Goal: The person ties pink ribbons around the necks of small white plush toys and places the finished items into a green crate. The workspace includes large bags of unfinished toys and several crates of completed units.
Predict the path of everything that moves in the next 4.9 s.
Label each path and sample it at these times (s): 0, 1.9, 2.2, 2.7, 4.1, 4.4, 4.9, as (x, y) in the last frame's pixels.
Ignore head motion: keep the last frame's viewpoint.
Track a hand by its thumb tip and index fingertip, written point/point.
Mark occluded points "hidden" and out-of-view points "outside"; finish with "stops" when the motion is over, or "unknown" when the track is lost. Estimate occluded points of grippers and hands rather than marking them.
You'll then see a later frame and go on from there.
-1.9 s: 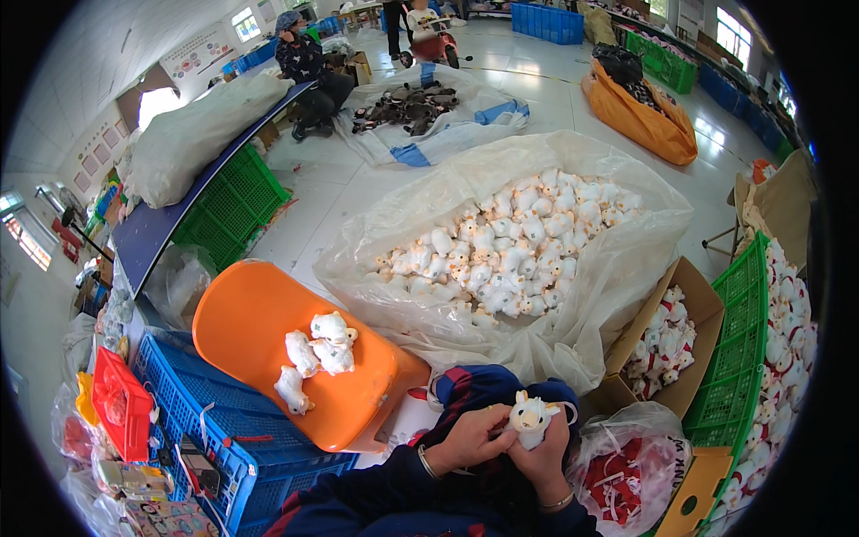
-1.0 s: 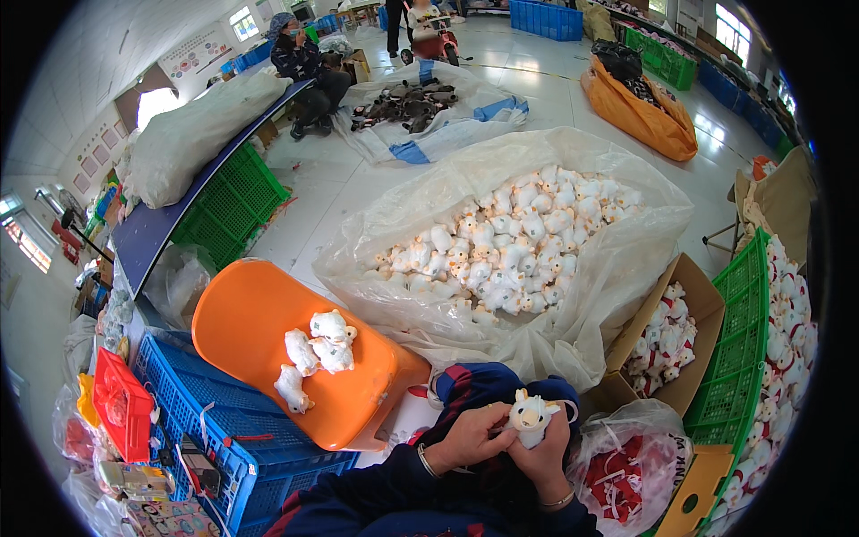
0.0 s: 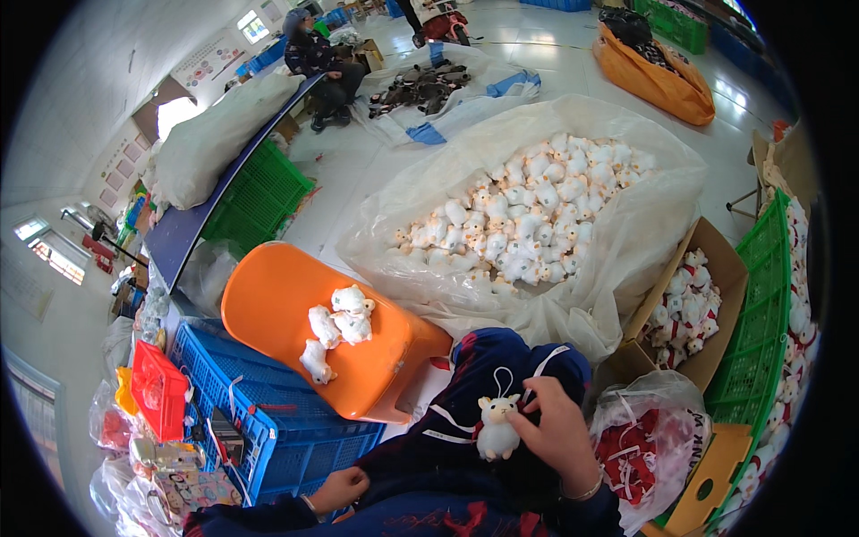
small red and white packet: hidden hidden hidden (342, 516) (505, 99) stops
left hand: (372, 481)/(369, 483) (395, 456)/(390, 459) (396, 463)/(389, 462) (360, 482)/(363, 472) (452, 437)/(459, 438) stops
right hand: (505, 418)/(522, 390) (370, 515)/(376, 509) (372, 511)/(379, 506) (375, 508)/(381, 501) (533, 87)/(536, 119) (527, 88)/(527, 113) (526, 92)/(522, 111)

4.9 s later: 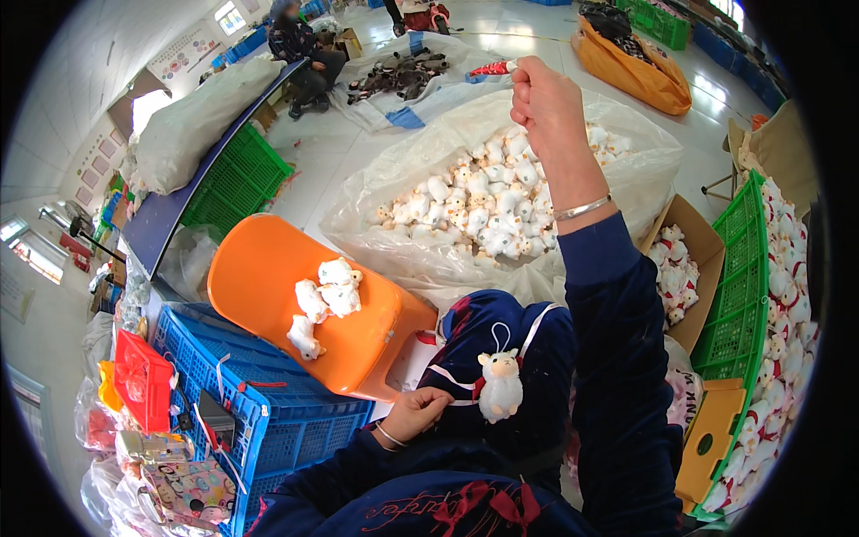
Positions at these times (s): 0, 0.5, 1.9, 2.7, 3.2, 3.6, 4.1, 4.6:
small red and white packet: (494, 68) (494, 74) (497, 76) (525, 71) (533, 80) (547, 82) (572, 78) (580, 87)
right hand: (518, 62)/(515, 78) (516, 68)/(512, 84) (519, 71)/(515, 86) (541, 64)/(536, 77) (550, 76)/(546, 86) (562, 77)/(559, 88) (585, 77)/(581, 87) (592, 85)/(588, 95)

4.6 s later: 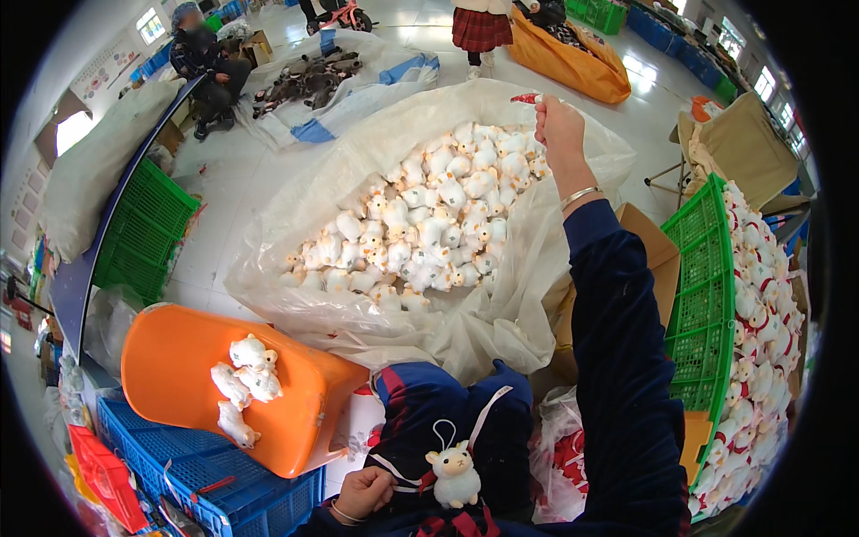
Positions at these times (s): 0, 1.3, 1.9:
small red and white packet: (528, 98) (358, 117) (325, 128)
right hand: (543, 96)/(537, 108) (372, 110)/(374, 126) (338, 118)/(341, 136)

